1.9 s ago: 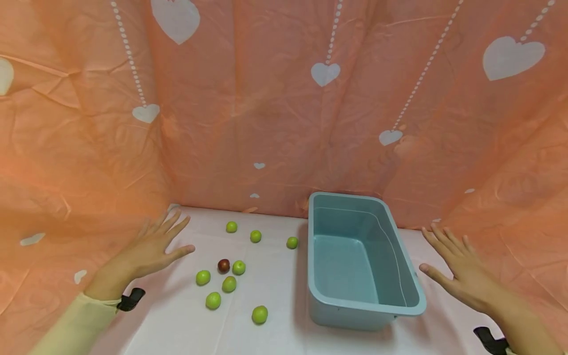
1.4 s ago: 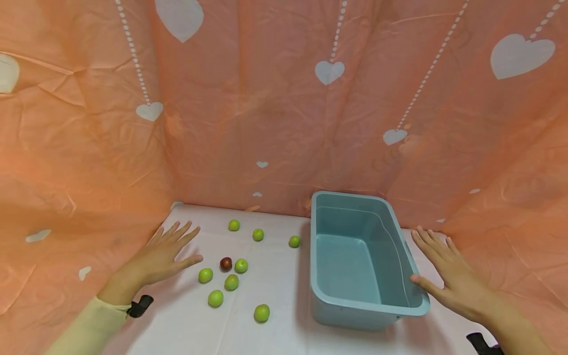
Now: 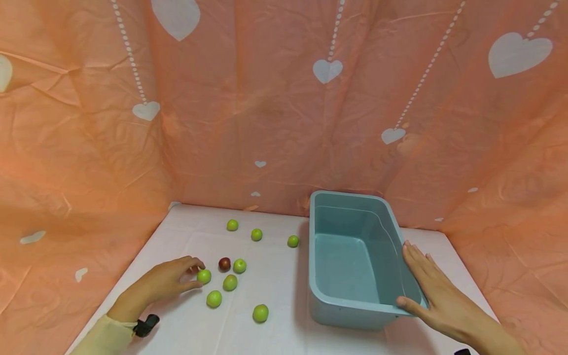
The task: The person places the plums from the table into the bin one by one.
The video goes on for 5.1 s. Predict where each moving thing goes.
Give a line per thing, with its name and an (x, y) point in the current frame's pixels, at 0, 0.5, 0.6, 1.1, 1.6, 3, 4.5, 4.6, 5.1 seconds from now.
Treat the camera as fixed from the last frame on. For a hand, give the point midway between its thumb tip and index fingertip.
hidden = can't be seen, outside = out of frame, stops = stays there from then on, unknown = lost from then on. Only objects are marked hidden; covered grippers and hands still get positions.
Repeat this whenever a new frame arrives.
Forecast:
green plum: (204, 277) (204, 278) (204, 278) (203, 273) (214, 261) (277, 235) (343, 233) (345, 235) (355, 246)
left hand: (199, 281) (201, 281) (201, 281) (201, 276) (209, 263) (273, 236) (338, 236) (340, 237) (350, 248)

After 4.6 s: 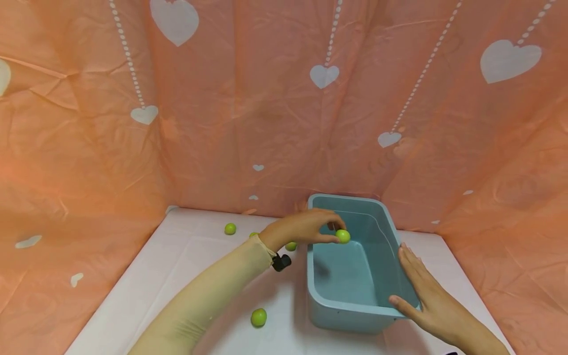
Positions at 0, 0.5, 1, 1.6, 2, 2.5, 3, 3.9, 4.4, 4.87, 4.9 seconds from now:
green plum: (343, 237) (353, 249) (358, 256) (358, 263) (353, 267) (350, 267) (358, 299) stops
left hand: (338, 240) (348, 250) (352, 259) (353, 267) (349, 271) (348, 272) (354, 264) (331, 227) (302, 217) (284, 220) (283, 221)

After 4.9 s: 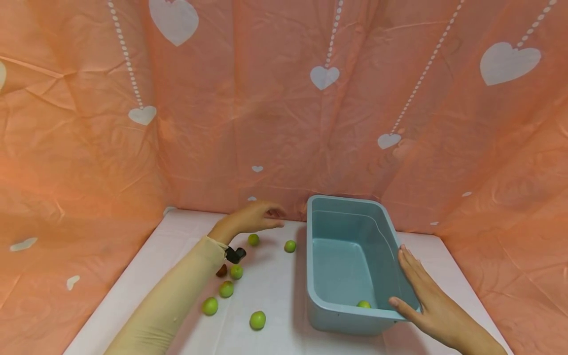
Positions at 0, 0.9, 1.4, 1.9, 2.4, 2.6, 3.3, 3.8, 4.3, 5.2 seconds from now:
green plum: (290, 247) (290, 247) (290, 247) (290, 247) (290, 246) (290, 246) (289, 245) (286, 240) (284, 227) (303, 213)
left hand: (282, 222) (276, 236) (282, 241) (283, 246) (285, 248) (286, 247) (285, 247) (283, 242) (280, 229) (299, 215)

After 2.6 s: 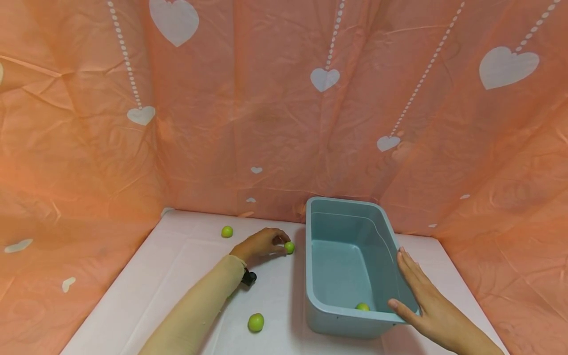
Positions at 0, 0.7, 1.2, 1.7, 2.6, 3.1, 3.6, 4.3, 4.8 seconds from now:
green plum: (289, 248) (288, 247) (285, 242) (283, 229) (303, 214) (322, 220) (339, 232) (349, 248) (356, 257)
left hand: (284, 248) (283, 249) (282, 244) (279, 231) (298, 216) (317, 222) (333, 233) (344, 250) (352, 260)

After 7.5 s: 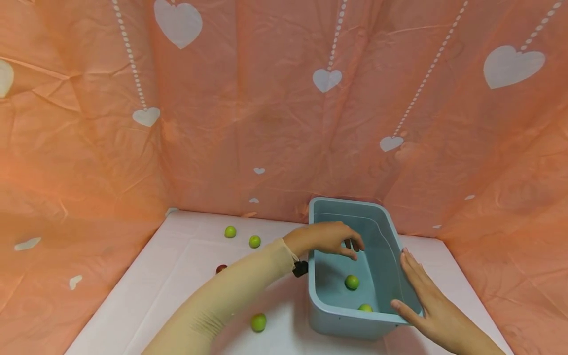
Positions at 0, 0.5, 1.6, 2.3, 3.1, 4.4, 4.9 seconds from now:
left hand: (357, 258) (336, 238) (284, 223) (260, 231) (255, 238) stops

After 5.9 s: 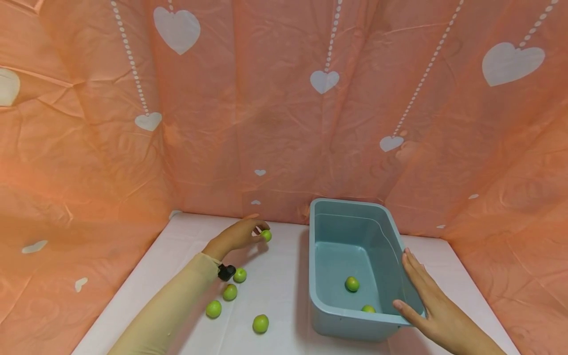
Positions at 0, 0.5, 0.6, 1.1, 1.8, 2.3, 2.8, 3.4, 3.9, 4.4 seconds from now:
green plum: (265, 236) (273, 232) (275, 230) (287, 225) (315, 232) (331, 243) (341, 249) (350, 260) stops
left hand: (264, 237) (272, 233) (273, 231) (285, 228) (313, 233) (330, 246) (339, 252) (350, 262) stops

